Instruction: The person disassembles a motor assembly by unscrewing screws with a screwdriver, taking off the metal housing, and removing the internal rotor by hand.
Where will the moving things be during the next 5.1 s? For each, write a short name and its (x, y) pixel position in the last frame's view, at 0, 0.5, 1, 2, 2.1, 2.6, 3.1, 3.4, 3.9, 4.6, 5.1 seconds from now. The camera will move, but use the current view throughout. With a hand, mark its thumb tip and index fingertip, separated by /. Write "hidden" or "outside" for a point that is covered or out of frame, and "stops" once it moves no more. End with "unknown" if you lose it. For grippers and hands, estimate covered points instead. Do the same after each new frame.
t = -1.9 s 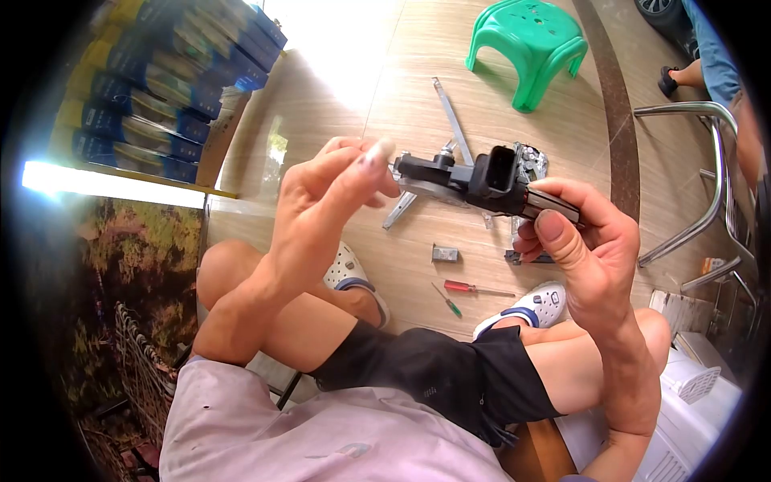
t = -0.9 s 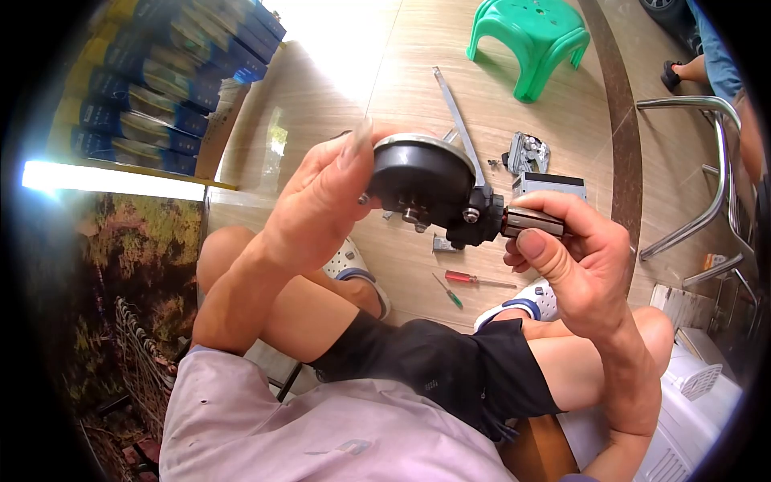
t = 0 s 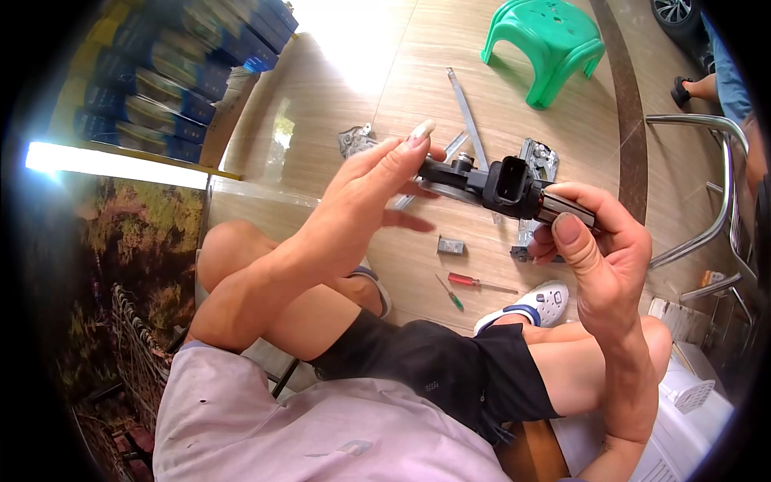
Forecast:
black plastic motor gearbox: (477, 184) (468, 209) (458, 213) (444, 200) (443, 201) (440, 202) stops
metal rotor with copper windings: (566, 212) (553, 236) (542, 242) (523, 237) (522, 239) (515, 243) stops
left hand: (409, 127)/(443, 157) (421, 137)/(468, 169) (456, 181)/(463, 145) (444, 160)/(447, 131) (444, 162)/(447, 132) (439, 163)/(446, 132) (436, 168)/(446, 134) (438, 168)/(447, 133) (440, 167)/(446, 135) (437, 164)/(441, 136) (435, 161)/(440, 134)
right hand: (560, 224)/(548, 193) (538, 255)/(539, 215) (529, 258)/(528, 226) (513, 266)/(521, 216) (514, 265)/(520, 220) (528, 248)/(516, 260) (533, 243)/(519, 273) (509, 267)/(516, 255) (504, 271)/(514, 248) (515, 255)/(510, 261) (509, 267)/(512, 238)

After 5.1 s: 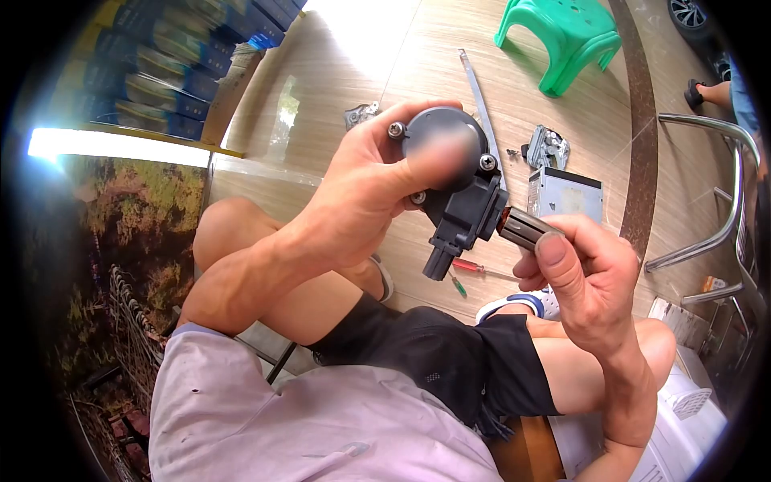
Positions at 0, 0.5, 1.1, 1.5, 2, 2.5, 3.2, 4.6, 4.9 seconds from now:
right hand: (528, 256)/(530, 226) (535, 258)/(533, 215) (535, 252)/(533, 211) (532, 252)/(531, 211) (526, 269)/(529, 219) (525, 254)/(530, 209) (530, 263)/(531, 220) (523, 247)/(529, 210) (539, 243)/(530, 218)

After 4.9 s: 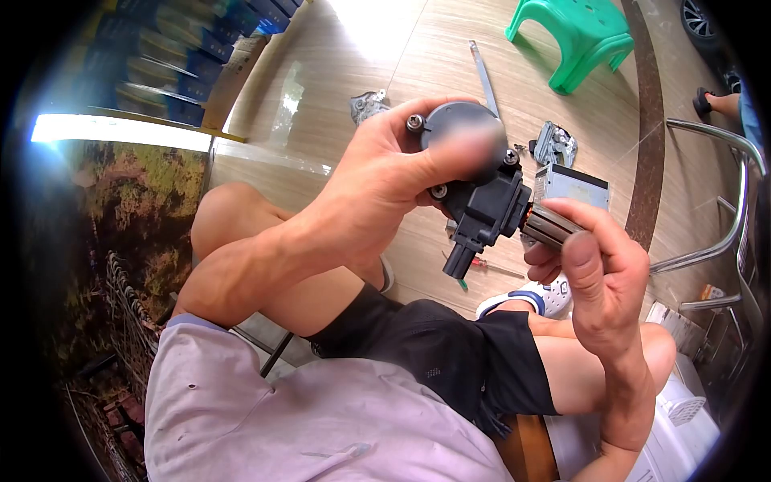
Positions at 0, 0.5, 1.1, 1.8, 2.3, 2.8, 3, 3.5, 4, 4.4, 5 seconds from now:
right hand: (558, 243)/(547, 216) (545, 246)/(550, 197) (552, 254)/(547, 203) (552, 246)/(545, 205) (537, 252)/(538, 210) (550, 243)/(542, 209) (537, 251)/(548, 205) (543, 250)/(546, 206) (542, 259)/(559, 195) (546, 262)/(559, 207) (540, 252)/(551, 205)

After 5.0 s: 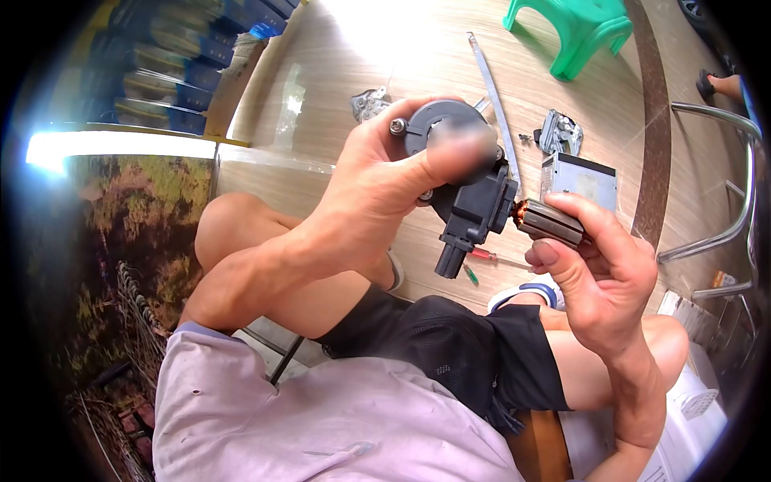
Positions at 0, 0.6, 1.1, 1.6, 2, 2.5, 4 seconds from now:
left hand: (468, 136)/(465, 109) (477, 148)/(471, 109) (487, 150)/(477, 100) (485, 145)/(478, 111) (486, 141)/(482, 127) (489, 140)/(483, 117) (485, 147)/(472, 100)
right hand: (542, 246)/(552, 196) (534, 252)/(551, 208) (559, 218)/(546, 258) (527, 247)/(548, 212) (538, 241)/(558, 208) (527, 267)/(557, 187) (541, 243)/(540, 199)

